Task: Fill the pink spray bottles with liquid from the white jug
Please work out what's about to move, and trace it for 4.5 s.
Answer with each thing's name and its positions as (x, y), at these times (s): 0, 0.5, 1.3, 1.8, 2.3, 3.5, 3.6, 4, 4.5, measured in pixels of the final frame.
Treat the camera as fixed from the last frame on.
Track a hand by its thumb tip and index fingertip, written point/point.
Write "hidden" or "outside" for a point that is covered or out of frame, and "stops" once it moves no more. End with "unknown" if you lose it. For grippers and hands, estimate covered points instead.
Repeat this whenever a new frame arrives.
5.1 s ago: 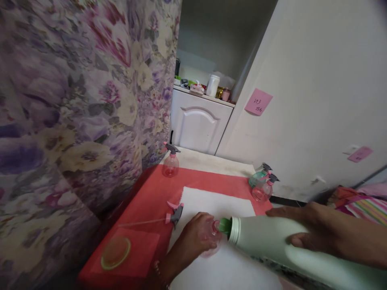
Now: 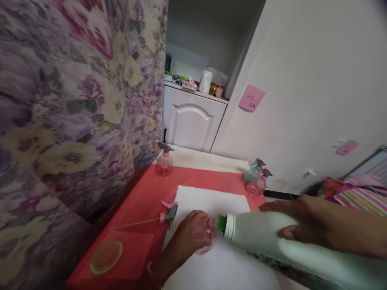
right hand: (284, 233)/(257, 208) (283, 233)/(258, 208) (283, 233)/(258, 210) (283, 234)/(257, 207) (283, 234)/(258, 209) (284, 234)/(261, 216) (283, 232)/(261, 216) (282, 235)/(263, 221) (285, 235)/(262, 216)

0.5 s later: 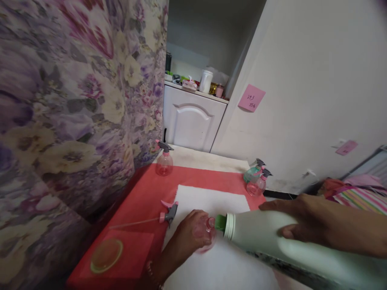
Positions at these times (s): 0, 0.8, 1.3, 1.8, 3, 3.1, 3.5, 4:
right hand: (283, 232)/(258, 208) (283, 232)/(258, 209) (283, 233)/(257, 207) (283, 233)/(258, 209) (284, 233)/(261, 215) (283, 232)/(261, 215) (282, 234)/(263, 221) (285, 234)/(262, 215)

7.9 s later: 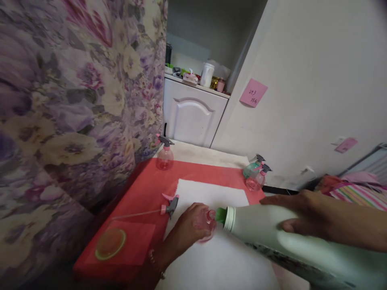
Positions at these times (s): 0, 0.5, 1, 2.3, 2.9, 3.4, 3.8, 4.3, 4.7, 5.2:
white jug with green spout: (299, 243) (293, 255) (238, 182) (214, 168) stops
round pink spray bottle: (205, 223) (205, 225) hidden (205, 225) (230, 234) (230, 241) (226, 238) stops
grey and pink spray head with tube: (171, 205) (171, 205) (171, 205) (171, 205) (176, 202) (170, 204) (182, 196) (242, 186) (244, 192) (232, 209)
right hand: (283, 226)/(259, 203) (289, 238)/(267, 212) (255, 187)/(256, 171) (202, 247)/(208, 209) (226, 249)/(233, 220) (226, 258)/(231, 224) (222, 255)/(229, 220) (222, 254)/(229, 220) unknown

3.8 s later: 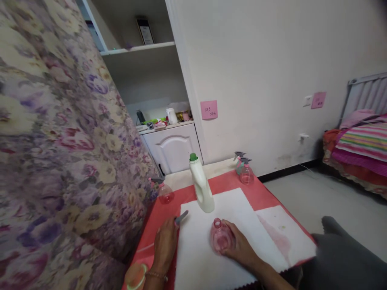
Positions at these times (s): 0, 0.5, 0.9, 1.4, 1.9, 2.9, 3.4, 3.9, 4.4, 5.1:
round pink spray bottle: (221, 237) (221, 236) (222, 236) (222, 236) (224, 236) (228, 243) (228, 243) (226, 245) stops
grey and pink spray head with tube: (180, 218) (187, 195) (200, 197) (212, 212) stops
left hand: (177, 224)/(180, 219) (198, 203)/(193, 196) (209, 206)/(204, 198) (219, 218)/(215, 211) (222, 220)/(219, 213) (222, 222)/(218, 219) (222, 227)/(218, 219) (221, 233)/(218, 221) stops

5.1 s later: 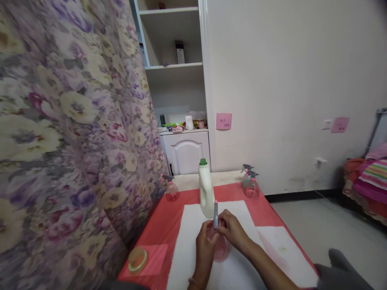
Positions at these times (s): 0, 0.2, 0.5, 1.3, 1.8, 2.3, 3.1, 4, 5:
left hand: (218, 235)/(216, 223) (219, 233)/(216, 222) (217, 235)/(218, 221) (216, 214)/(217, 218) (219, 214)/(218, 219) stops

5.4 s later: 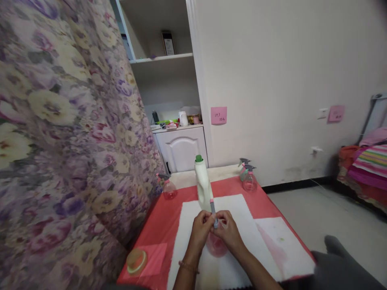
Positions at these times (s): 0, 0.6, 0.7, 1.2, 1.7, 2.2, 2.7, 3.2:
left hand: (216, 213)/(213, 219) (217, 214)/(213, 220) (216, 214)/(212, 221) (215, 214)/(212, 221) (215, 214)/(213, 221) (216, 215)/(214, 221) (209, 230)/(213, 232) (208, 239)/(209, 233)
right hand: (213, 225)/(214, 217) (214, 223)/(213, 219) (213, 224)/(214, 219) (214, 224)/(213, 217) (214, 224)/(212, 219) (216, 232)/(215, 219) (221, 249)/(222, 227) (231, 236)/(226, 223)

